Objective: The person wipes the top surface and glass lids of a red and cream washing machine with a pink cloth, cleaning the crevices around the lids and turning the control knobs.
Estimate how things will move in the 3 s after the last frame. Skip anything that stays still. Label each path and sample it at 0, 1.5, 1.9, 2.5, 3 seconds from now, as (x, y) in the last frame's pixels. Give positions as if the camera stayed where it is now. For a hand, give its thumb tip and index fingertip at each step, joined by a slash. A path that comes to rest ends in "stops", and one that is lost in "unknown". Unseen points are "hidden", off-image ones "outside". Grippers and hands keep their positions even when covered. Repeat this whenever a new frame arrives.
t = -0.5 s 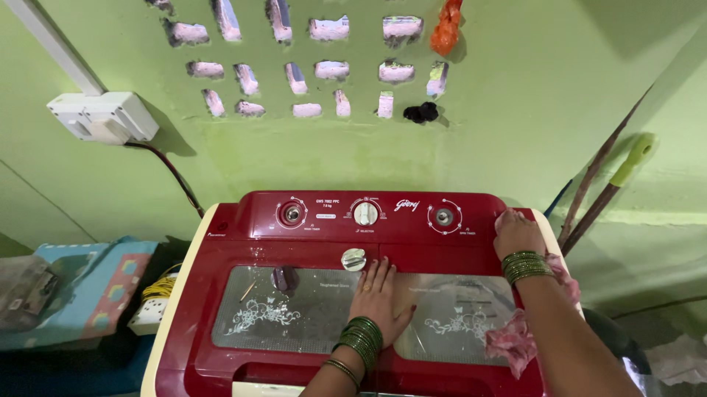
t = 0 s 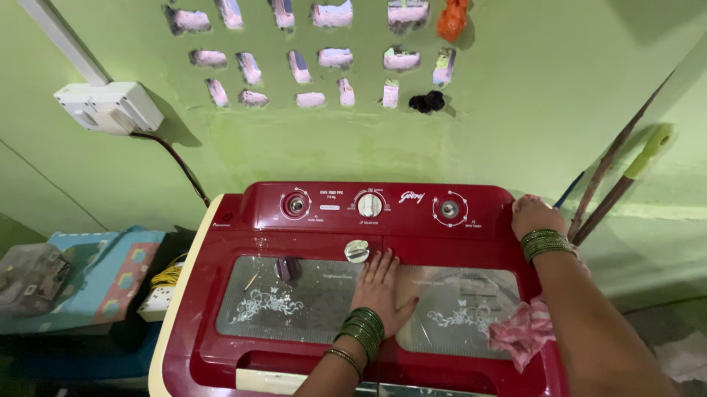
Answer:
pink cloth: (532, 318) (565, 298) (603, 305) (575, 300) (524, 292)
right hand: (522, 206)/(523, 206) (495, 255)/(493, 240) (545, 254)/(534, 243) (508, 255)/(501, 246) (427, 255)/(423, 242)

